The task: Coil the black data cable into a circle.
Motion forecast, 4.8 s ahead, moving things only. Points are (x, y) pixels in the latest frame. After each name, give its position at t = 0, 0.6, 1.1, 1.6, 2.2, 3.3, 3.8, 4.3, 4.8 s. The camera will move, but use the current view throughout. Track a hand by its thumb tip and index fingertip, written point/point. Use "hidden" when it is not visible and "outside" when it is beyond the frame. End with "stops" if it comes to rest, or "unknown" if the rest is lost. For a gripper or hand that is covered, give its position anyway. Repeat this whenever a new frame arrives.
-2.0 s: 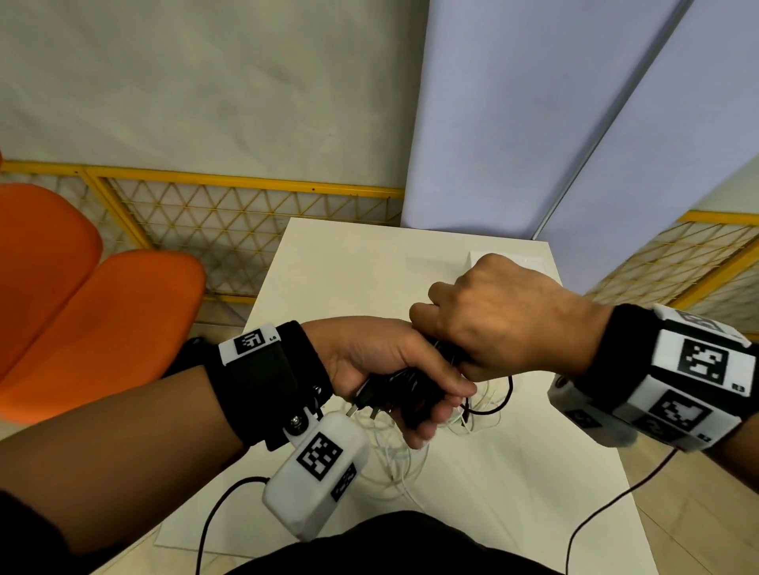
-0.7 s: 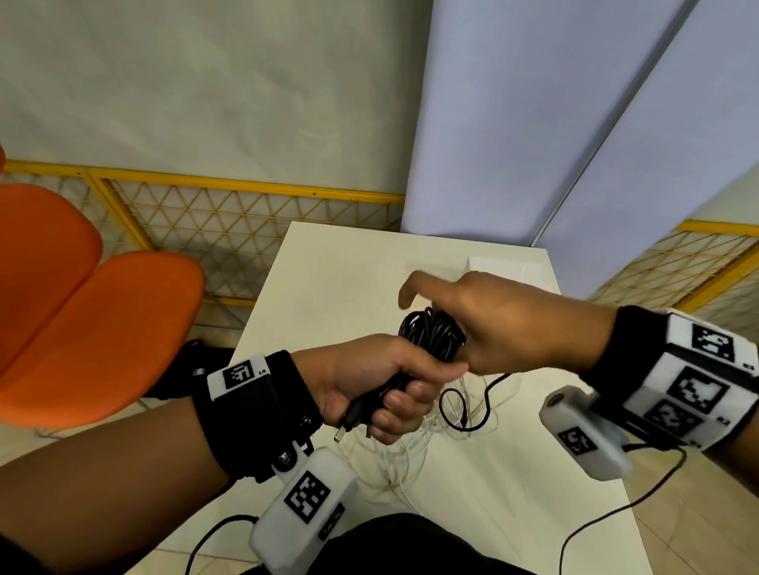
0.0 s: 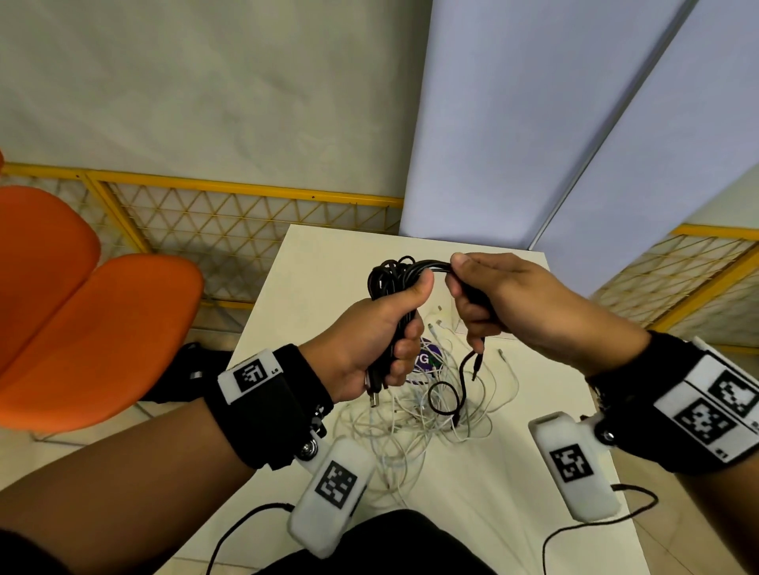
black data cable bundle: (393, 314) (404, 286) (405, 286) (395, 284) (383, 269) (422, 346) (404, 297) (348, 244) (377, 305)
left hand: (437, 274)/(408, 333) (447, 251)/(433, 308) (452, 263)/(441, 302) (435, 267)/(448, 277) (401, 218)/(406, 256) (481, 357)/(471, 351) (467, 276)/(426, 295) (386, 190)/(380, 228) (437, 294)/(426, 309)
right hand: (450, 253)/(455, 294) (433, 279)/(427, 316) (435, 313)/(437, 316) (421, 305)/(419, 325) (418, 298)/(406, 311) (374, 254)/(393, 274) (452, 210)/(394, 269) (433, 335)/(460, 376) (454, 348)/(496, 374)

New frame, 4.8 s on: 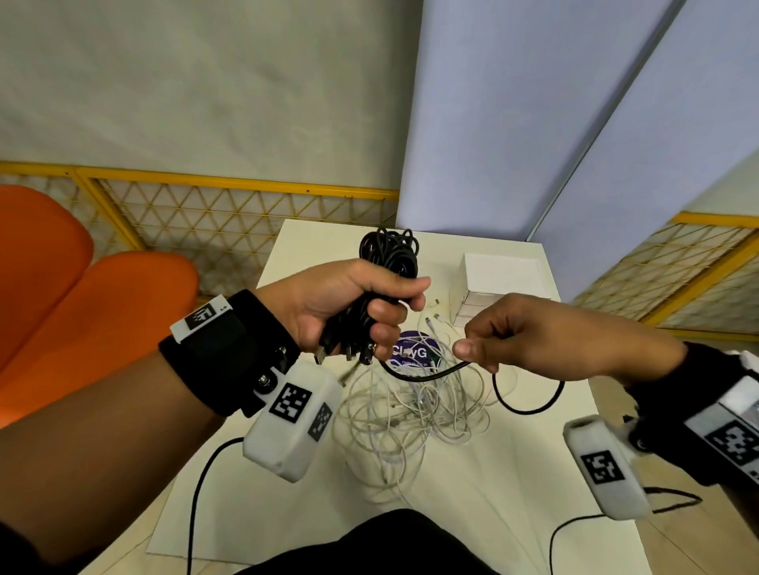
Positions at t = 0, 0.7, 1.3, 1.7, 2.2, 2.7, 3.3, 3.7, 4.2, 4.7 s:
black data cable bundle: (370, 302) (408, 332) (387, 376) (397, 380) (386, 379) (374, 332) (399, 298) (392, 280) (391, 304) (391, 318)
left hand: (432, 291)/(420, 306) (454, 369)/(430, 372) (448, 385)/(421, 375) (454, 392)/(441, 398) (467, 374)/(417, 374) (438, 316)/(405, 335) (451, 301)/(438, 314) (450, 273)/(426, 303) (449, 261)/(444, 288) (445, 313)/(454, 315)
right hand: (449, 346)/(493, 371) (448, 274)/(485, 304) (410, 320)/(381, 304) (424, 343)/(416, 329) (421, 337)/(418, 331) (445, 263)/(446, 270) (433, 271)/(434, 277) (429, 288)/(413, 262) (430, 259)/(402, 257) (422, 273)/(408, 257)

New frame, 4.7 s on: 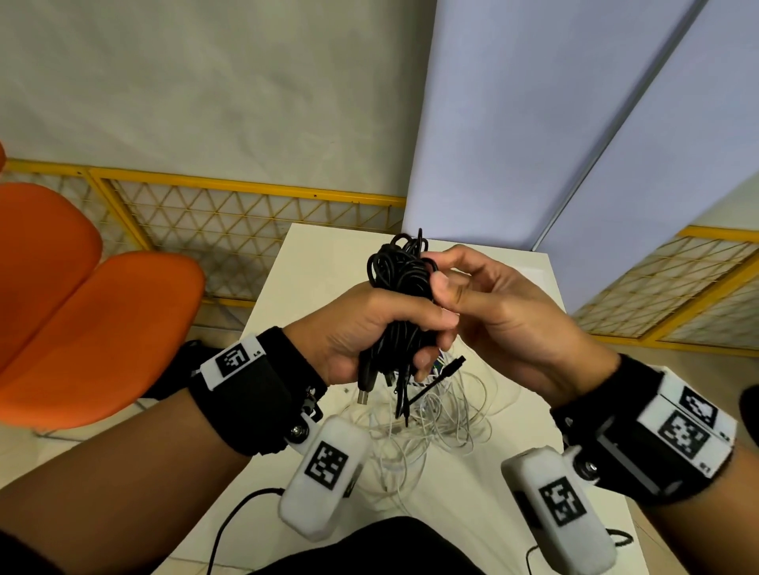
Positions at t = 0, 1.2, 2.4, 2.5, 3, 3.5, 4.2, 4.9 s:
black data cable bundle: (398, 326) (355, 270) (357, 285) (364, 289) (406, 344) (394, 340) (399, 376) (397, 336)
left hand: (452, 323)/(461, 324) (422, 245)/(376, 266) (413, 232)/(399, 269) (423, 246)/(403, 279) (447, 371)/(449, 382) (450, 349)/(419, 352) (457, 389)/(444, 401) (450, 356)/(404, 359)
right hand: (430, 283)/(416, 266) (413, 300)/(359, 337) (439, 353)/(459, 376) (448, 347)/(472, 371) (453, 320)/(481, 333) (466, 320)/(429, 256) (433, 336)/(423, 323) (443, 308)/(401, 267)

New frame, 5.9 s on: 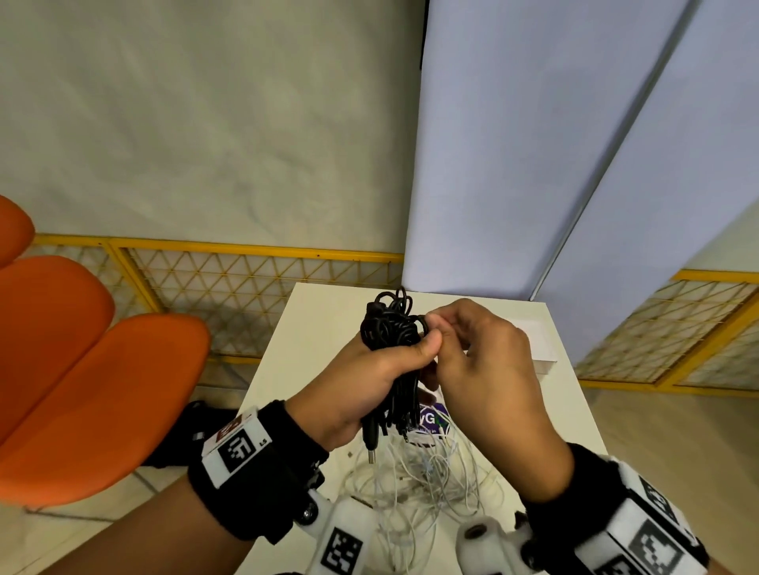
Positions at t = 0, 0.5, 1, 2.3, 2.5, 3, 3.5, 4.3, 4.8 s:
black data cable bundle: (394, 362) (396, 348) (403, 348) (404, 436) (410, 439) (451, 399) (469, 426) (503, 488) (511, 487)
left hand: (444, 336)/(447, 355) (438, 374)/(438, 373) (443, 380)/(448, 373) (480, 441)/(449, 421) (491, 462)/(464, 436) (475, 446)/(452, 421) (467, 454)/(449, 448) (539, 525)/(526, 518) (500, 495)/(507, 489)
right hand: (433, 321)/(423, 326) (433, 332)/(431, 334) (434, 324)/(439, 326) (439, 357)/(436, 355) (450, 372)/(452, 372) (463, 394)/(447, 376) (488, 429)/(473, 423) (521, 475)/(512, 461) (524, 494)/(516, 475)

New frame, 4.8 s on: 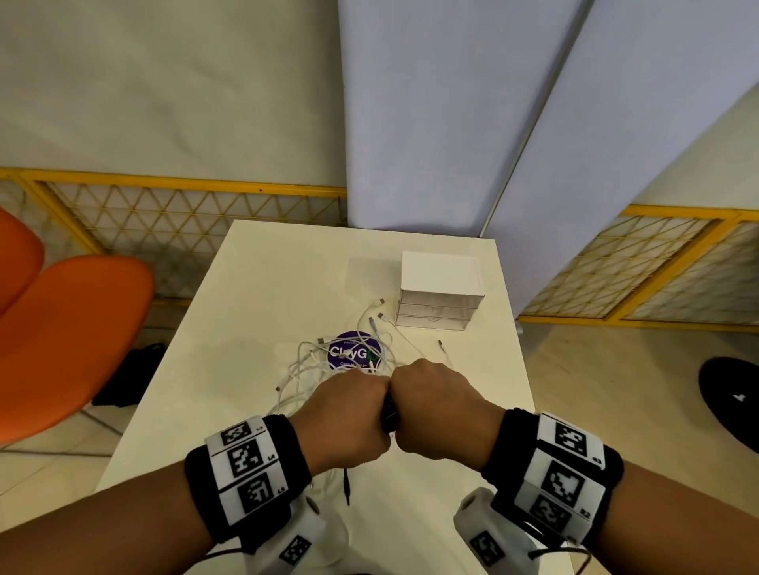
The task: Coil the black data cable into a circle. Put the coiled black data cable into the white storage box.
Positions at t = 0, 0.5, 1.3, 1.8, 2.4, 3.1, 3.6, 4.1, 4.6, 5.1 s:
black data cable bundle: (390, 414) (348, 417) (308, 420) (347, 415) (297, 403) (307, 405) (319, 398) (329, 383) (345, 361) (357, 313)
clear plastic drawer: (440, 303) (440, 303) (440, 303) (440, 303) (440, 303) (436, 297) (439, 297) (438, 297) (440, 272) (440, 272)
left hand: (382, 421)/(387, 415) (352, 449)/(344, 430) (295, 438)/(305, 423) (327, 432)/(328, 431) (296, 441)/(292, 426) (306, 444)/(299, 428) (320, 434)/(315, 417) (336, 415)/(324, 403) (353, 392)/(347, 383) (382, 331)/(377, 334)
right hand: (399, 419)/(398, 403) (357, 423)/(356, 404) (320, 433)/(322, 419) (347, 439)/(352, 416) (443, 308)/(444, 301) (439, 306)/(442, 302) (451, 320)/(444, 310) (450, 334)/(443, 325) (431, 324)/(440, 322) (385, 357)/(391, 362)

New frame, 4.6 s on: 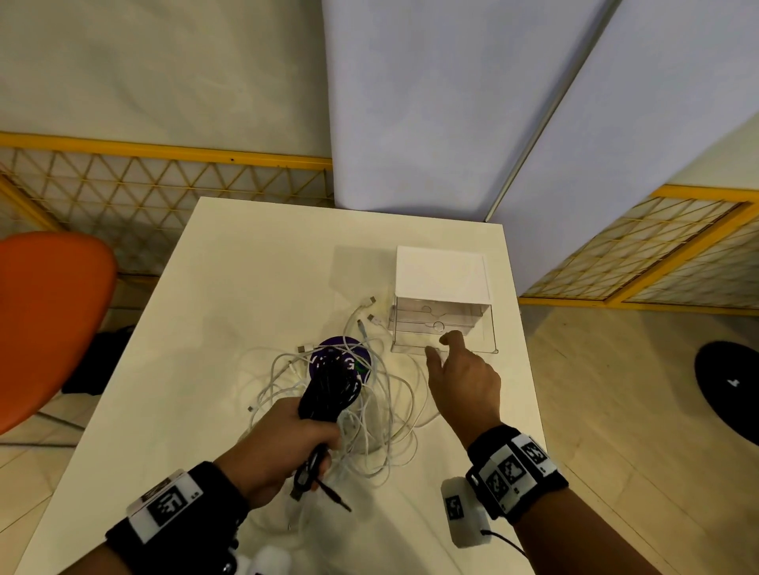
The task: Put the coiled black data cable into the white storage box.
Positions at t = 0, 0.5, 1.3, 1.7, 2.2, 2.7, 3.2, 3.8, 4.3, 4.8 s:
black data cable bundle: (324, 405) (339, 348) (393, 347) (419, 352) (454, 349) (476, 342) (478, 273) (419, 313) (425, 322) (420, 326)
left hand: (334, 446)/(326, 438) (372, 366)/(365, 373) (410, 357)/(415, 370) (406, 344)/(418, 358) (449, 374)/(442, 365) (459, 387)/(450, 310) (409, 364)/(394, 349) (404, 338)/(397, 324) (413, 315)/(413, 327) (414, 326)/(409, 330)
right hand: (431, 345)/(441, 341) (375, 415)/(382, 421) (384, 371)/(431, 322) (392, 367)/(411, 342) (420, 347)/(414, 341) (446, 325)/(428, 319) (452, 277)/(458, 270) (423, 324)/(423, 307) (438, 328)/(437, 315) (411, 343)/(425, 306)

